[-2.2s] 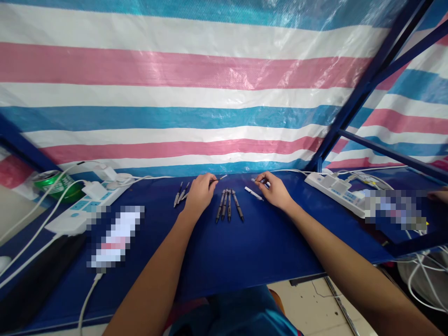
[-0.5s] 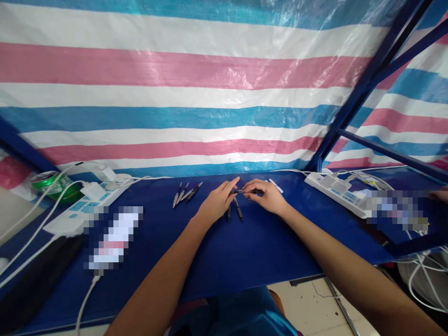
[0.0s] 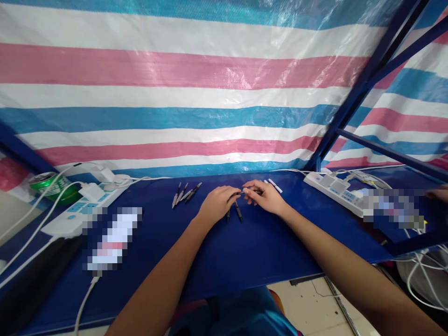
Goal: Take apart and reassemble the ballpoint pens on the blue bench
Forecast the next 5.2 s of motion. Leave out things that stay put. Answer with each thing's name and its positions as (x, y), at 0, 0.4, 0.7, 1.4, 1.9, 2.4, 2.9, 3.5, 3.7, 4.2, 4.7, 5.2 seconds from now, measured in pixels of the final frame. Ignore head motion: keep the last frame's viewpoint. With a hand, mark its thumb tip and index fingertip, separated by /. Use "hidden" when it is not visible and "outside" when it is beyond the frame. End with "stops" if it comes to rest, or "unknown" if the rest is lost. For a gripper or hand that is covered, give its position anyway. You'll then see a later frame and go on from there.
left hand: (238, 196)/(241, 194) (236, 195)/(238, 192) (235, 194)/(237, 191) (234, 195)/(236, 192) (231, 192)/(234, 187) (231, 193)/(233, 189) (230, 195)/(233, 191) (230, 195)/(233, 192) (229, 193)/(229, 188) (225, 193)/(224, 187) (235, 192)/(238, 186) (233, 194)/(241, 186)
right hand: (246, 193)/(244, 190) (246, 194)/(245, 190) (246, 195)/(246, 190) (246, 193)/(248, 199) (249, 187)/(248, 186) (247, 191)/(245, 189) (246, 193)/(244, 192) (245, 194)/(244, 193) (247, 191)/(245, 190) (251, 184)/(251, 184) (250, 186)/(248, 185) (247, 189)/(243, 187)

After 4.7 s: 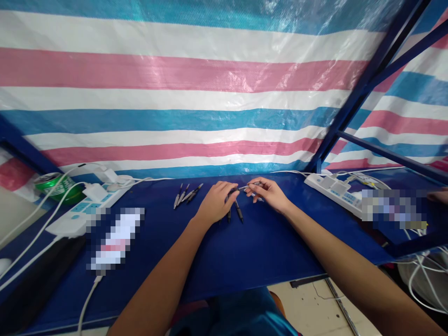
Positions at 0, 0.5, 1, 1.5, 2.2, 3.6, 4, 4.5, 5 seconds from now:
grey ballpoint pen: (244, 188) (240, 189) (224, 183) (215, 184) (210, 188) stops
left hand: (236, 193)/(240, 187) (234, 195)/(242, 187) (223, 187)/(223, 177) (215, 191)/(215, 185) (227, 197)/(229, 193) (231, 199)/(234, 196) (232, 200)/(234, 197) (231, 201)/(233, 196) (229, 201)/(231, 192)
right hand: (252, 187)/(249, 186) (248, 190)/(244, 188) (249, 188)/(247, 189) (248, 190)/(247, 192) (248, 191)/(246, 192) (245, 198)/(245, 201) (243, 203)/(242, 205) (244, 198)/(246, 203) (243, 198)/(246, 203)

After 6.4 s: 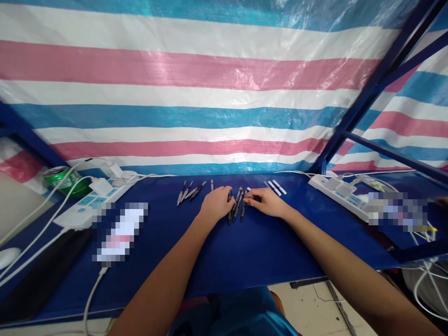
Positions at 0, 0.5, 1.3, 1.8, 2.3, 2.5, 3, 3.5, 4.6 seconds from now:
black-grip ballpoint pen: (231, 212) (231, 212) (231, 212) (231, 212) (231, 212) (228, 208) (228, 209) (228, 210) (230, 225)
left hand: (232, 198)/(232, 191) (232, 198)/(233, 192) (232, 198)/(233, 194) (234, 198)/(234, 194) (232, 199)/(233, 192) (231, 199)/(231, 190) (229, 201)/(227, 189) (233, 193)/(232, 183) (245, 195)/(245, 189)
right hand: (245, 202)/(244, 204) (246, 202)/(244, 203) (245, 204)/(243, 203) (246, 205)/(242, 204) (245, 205)/(242, 204) (245, 205)/(242, 204) (245, 205)/(242, 204) (246, 203)/(243, 203) (249, 195)/(247, 189)

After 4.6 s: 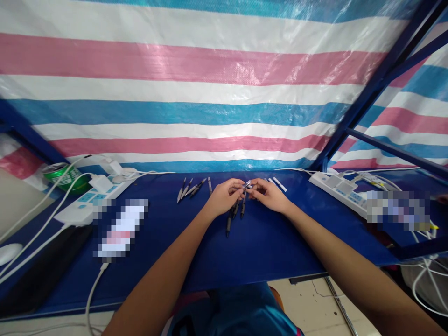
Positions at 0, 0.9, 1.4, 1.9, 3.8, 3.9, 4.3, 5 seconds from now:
left hand: (245, 192)/(245, 186) (228, 173)/(228, 172) (218, 172)/(220, 172) (213, 174)/(216, 173) unknown
right hand: (249, 192)/(247, 186) (249, 191)/(248, 194) (237, 205)/(229, 203) (229, 208)/(229, 210) (234, 201)/(226, 199) (243, 194)/(237, 191) (249, 193)/(246, 191) (246, 196)/(244, 191)

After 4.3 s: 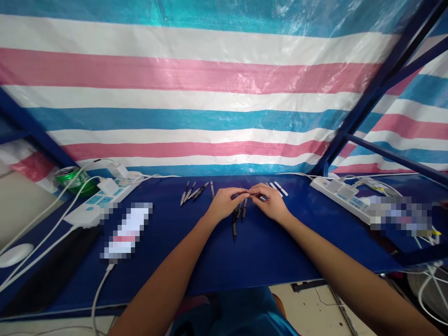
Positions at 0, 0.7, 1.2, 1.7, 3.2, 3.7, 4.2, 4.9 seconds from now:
left hand: (248, 196)/(249, 192) (247, 197)/(245, 188) (241, 189)/(243, 186) (243, 191)/(243, 190) (244, 192)/(246, 201) (247, 196)/(250, 200) (242, 189)/(243, 191) (244, 208)/(246, 205)
right hand: (252, 197)/(248, 195) (249, 200)/(247, 195) (254, 193)/(253, 191) (252, 195)/(252, 189) (251, 200)/(248, 198) (252, 197)/(250, 193) (256, 190)/(256, 187) (255, 190)/(255, 189)

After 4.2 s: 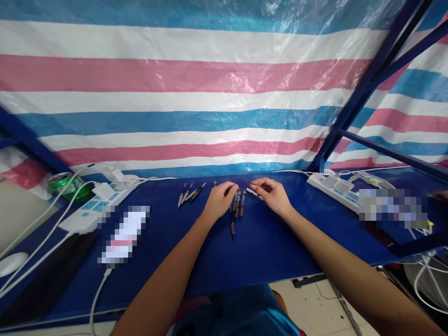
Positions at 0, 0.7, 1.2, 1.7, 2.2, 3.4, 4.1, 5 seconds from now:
grey ballpoint pen: (215, 185) (215, 185) (227, 187) (224, 188) (221, 189) hidden hidden hidden
left hand: (238, 188)/(240, 190) (241, 207)/(243, 204) (240, 207)/(243, 206) (239, 204)/(240, 206) (239, 204)/(237, 205) (235, 187)/(234, 190) (238, 199)/(243, 199) (242, 192)/(246, 190)
right hand: (252, 188)/(252, 186) (251, 189)/(252, 188) (250, 189)/(251, 189) (249, 190)/(250, 190) (249, 191)/(249, 190) (251, 185)/(251, 186) (257, 180)/(257, 182) (254, 184)/(255, 183)

